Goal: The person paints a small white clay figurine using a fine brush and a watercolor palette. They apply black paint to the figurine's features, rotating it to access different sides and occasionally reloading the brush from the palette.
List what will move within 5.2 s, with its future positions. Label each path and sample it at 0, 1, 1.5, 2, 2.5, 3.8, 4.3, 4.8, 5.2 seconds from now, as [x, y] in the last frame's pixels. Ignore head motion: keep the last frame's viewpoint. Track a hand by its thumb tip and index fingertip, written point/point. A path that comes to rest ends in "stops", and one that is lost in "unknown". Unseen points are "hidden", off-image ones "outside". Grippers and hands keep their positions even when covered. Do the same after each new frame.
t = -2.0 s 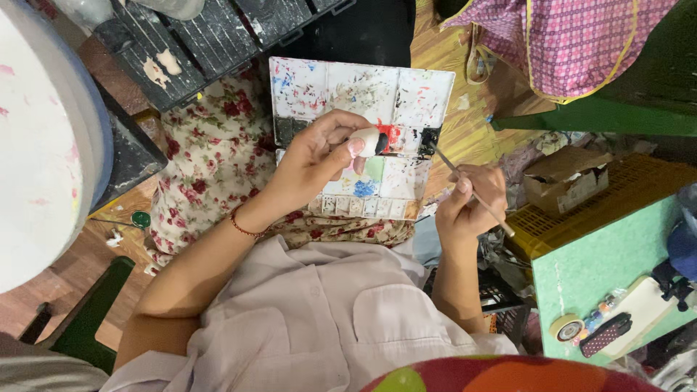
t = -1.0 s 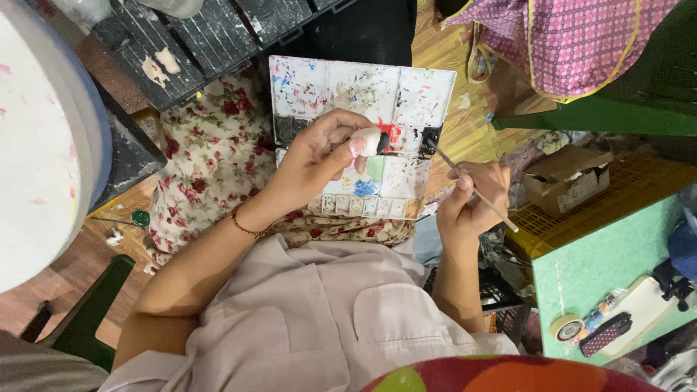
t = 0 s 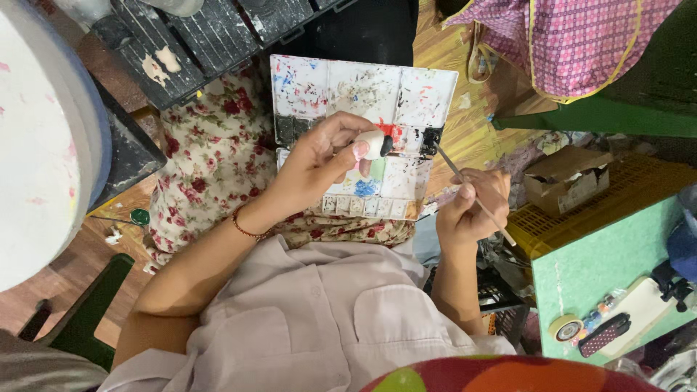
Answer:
small white and black clay figurine: [372, 145] [391, 163] stops
fine wooden paintbrush: [474, 194] [485, 239] [483, 242] [487, 240] [506, 199] [490, 236] [494, 240] [490, 241] [489, 245]
left hand: [362, 149]/[374, 136] [385, 183]/[387, 151] [385, 181]/[386, 149] [385, 181]/[388, 152] [385, 179]/[390, 154] [387, 180]/[394, 157] stops
right hand: [467, 183]/[467, 184] [477, 243]/[494, 228] [474, 239]/[489, 225] [480, 241]/[493, 226] [507, 200]/[510, 195] [469, 220]/[489, 212] [470, 222]/[490, 214] [467, 222]/[487, 219] [464, 225]/[483, 218]

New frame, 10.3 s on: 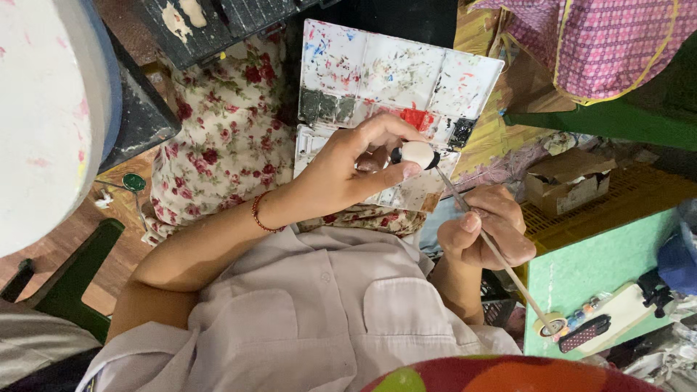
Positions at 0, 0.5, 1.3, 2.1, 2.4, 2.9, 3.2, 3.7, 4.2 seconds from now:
left hand: [412, 172]/[420, 145] [413, 171]/[422, 143] [413, 171]/[419, 145] [408, 165]/[413, 137] [408, 166]/[411, 137] [406, 165]/[412, 137] [407, 164]/[412, 137] [406, 163]/[411, 139] [403, 158]/[410, 138]

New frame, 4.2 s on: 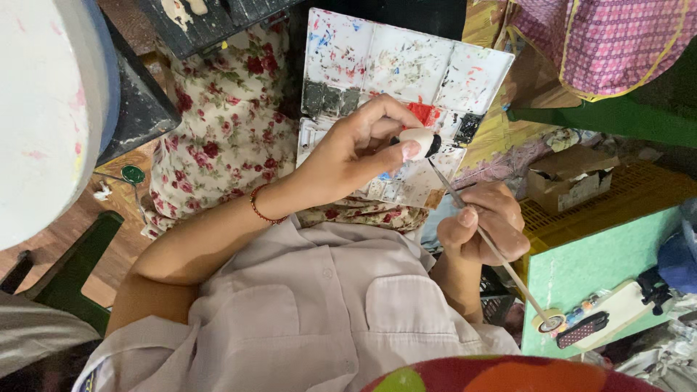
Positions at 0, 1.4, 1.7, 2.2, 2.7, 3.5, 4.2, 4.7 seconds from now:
fine wooden paintbrush: [488, 241] [472, 229] [472, 230] [472, 231] [473, 232] [471, 231] [474, 230] [526, 206]
left hand: [407, 154]/[414, 133] [408, 150]/[414, 128] [409, 148]/[414, 129] [410, 148]/[413, 129] [405, 148]/[414, 131] [405, 147]/[414, 130] [405, 144]/[414, 129] [395, 127]/[423, 129]
right hand: [470, 210]/[493, 216] [458, 199]/[476, 207] [456, 199]/[477, 209] [457, 199]/[478, 209] [457, 199]/[475, 209] [457, 199]/[479, 210] [464, 199]/[478, 209] [522, 195]/[526, 191]

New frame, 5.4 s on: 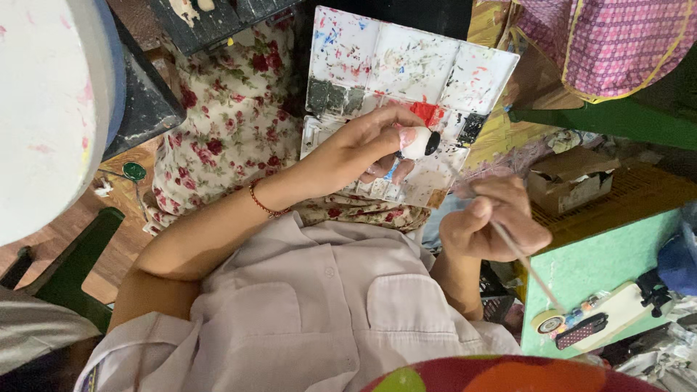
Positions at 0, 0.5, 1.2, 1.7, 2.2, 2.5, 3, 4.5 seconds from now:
fine wooden paintbrush: [503, 234] [512, 234] [509, 223] [494, 229] [495, 226] [506, 215] [504, 204] [495, 217]
left hand: [404, 137]/[424, 134] [401, 133]/[424, 131] [400, 126]/[426, 129] [400, 129]/[424, 127] [394, 127]/[423, 126] [396, 121]/[411, 142] [400, 114]/[408, 144] [396, 118]/[412, 140]
right hand: [490, 205]/[505, 208] [492, 204]/[508, 209] [494, 205]/[511, 203] [486, 201]/[500, 209] [485, 207]/[500, 207] [498, 197]/[512, 198] [487, 186]/[503, 186] [484, 194]/[501, 201]

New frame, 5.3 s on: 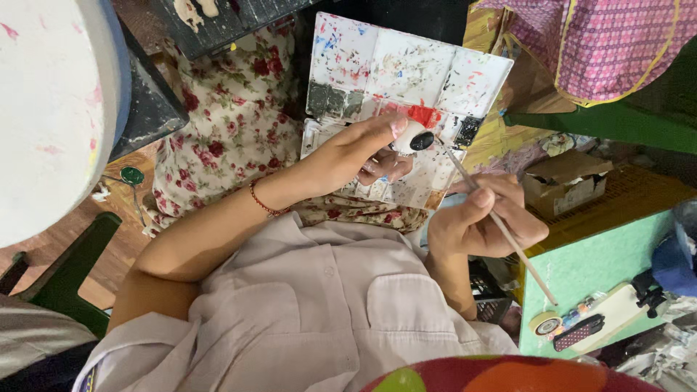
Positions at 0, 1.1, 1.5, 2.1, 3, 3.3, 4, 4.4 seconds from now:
fine wooden paintbrush: [495, 220] [481, 238] [470, 236] [494, 237] [527, 213] [567, 220] [579, 205] [570, 199]
left hand: [391, 130]/[416, 139] [391, 133]/[417, 125] [394, 132]/[422, 131] [399, 134]/[423, 134] [405, 155]/[416, 123] [410, 176]/[420, 128] [412, 172]/[430, 132] [402, 162]/[417, 124]
right hand: [483, 197]/[499, 202] [466, 206]/[484, 216] [453, 203]/[475, 212] [478, 207]/[497, 214] [522, 201]/[535, 197] [552, 212]/[554, 194] [559, 198]/[549, 181] [569, 193]/[556, 178]

